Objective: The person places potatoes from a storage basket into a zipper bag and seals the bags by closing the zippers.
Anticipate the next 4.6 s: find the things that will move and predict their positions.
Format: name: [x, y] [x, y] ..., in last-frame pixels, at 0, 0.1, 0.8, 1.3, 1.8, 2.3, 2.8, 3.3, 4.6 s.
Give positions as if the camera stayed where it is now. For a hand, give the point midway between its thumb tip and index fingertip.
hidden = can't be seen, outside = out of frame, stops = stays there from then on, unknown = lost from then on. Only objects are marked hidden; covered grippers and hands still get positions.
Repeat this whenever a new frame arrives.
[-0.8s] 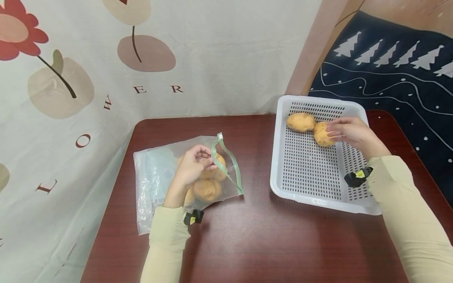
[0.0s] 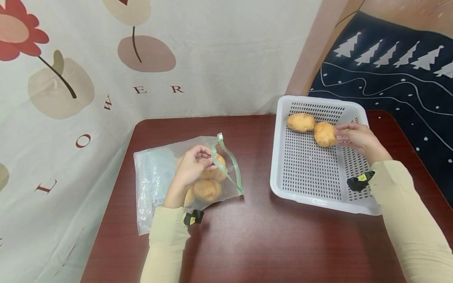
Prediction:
bright yellow potato: [325, 134] [325, 134] [325, 134] [324, 135] [322, 135] [321, 135] [317, 138] [311, 139] [309, 141]
right hand: [329, 130] [329, 130] [330, 132] [329, 132] [329, 134] [328, 134] [326, 135] [321, 137] [313, 137]

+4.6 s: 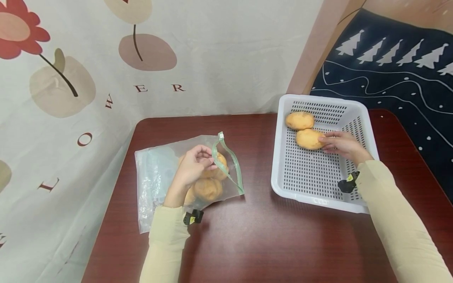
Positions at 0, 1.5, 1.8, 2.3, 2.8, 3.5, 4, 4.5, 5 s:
bright yellow potato: [310, 140] [306, 141] [307, 139] [307, 134] [304, 129] [298, 123] [288, 124] [279, 128] [269, 132]
right hand: [314, 137] [309, 135] [310, 132] [311, 126] [309, 122] [304, 114] [293, 116] [283, 120] [274, 123]

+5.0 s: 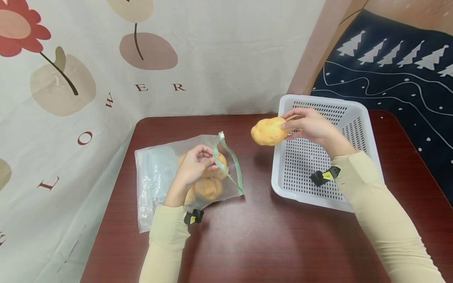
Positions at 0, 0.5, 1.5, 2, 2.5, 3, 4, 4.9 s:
bright yellow potato: [270, 132] [257, 139] [237, 158] [236, 158] [236, 172] [238, 181] [235, 185] [232, 187]
right hand: [275, 123] [262, 130] [240, 150] [237, 151] [234, 156] [232, 167] [229, 176] [226, 181]

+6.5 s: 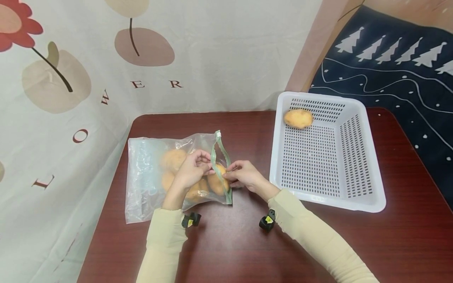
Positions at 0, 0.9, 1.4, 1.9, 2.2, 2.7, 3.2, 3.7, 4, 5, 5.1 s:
right hand: [218, 175] [219, 175] [221, 168] [224, 154] [232, 145] [252, 131] [275, 124] [292, 122] [299, 122] [305, 121] [307, 119]

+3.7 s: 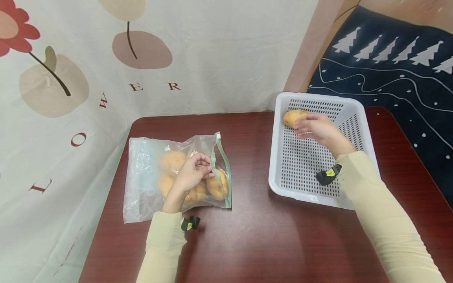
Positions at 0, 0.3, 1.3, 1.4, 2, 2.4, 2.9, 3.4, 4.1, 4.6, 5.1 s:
right hand: [290, 123] [298, 123] [304, 121] [306, 120] [309, 118] [308, 119] [303, 124] [297, 128] [294, 125] stops

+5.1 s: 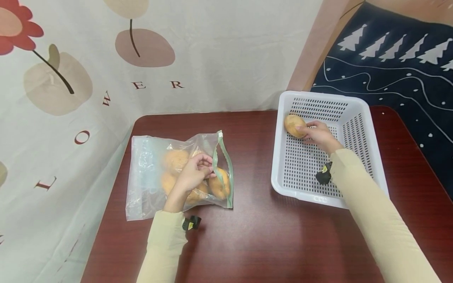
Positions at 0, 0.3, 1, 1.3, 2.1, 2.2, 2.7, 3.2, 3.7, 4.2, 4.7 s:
tan oval potato: [296, 126] [298, 127] [302, 121] [302, 117] [295, 108] [293, 109] [277, 118] [259, 135] [244, 146] [233, 154] [230, 157]
right hand: [296, 126] [299, 125] [305, 117] [305, 114] [299, 104] [296, 104] [281, 114] [261, 130] [247, 141] [235, 151] [230, 154]

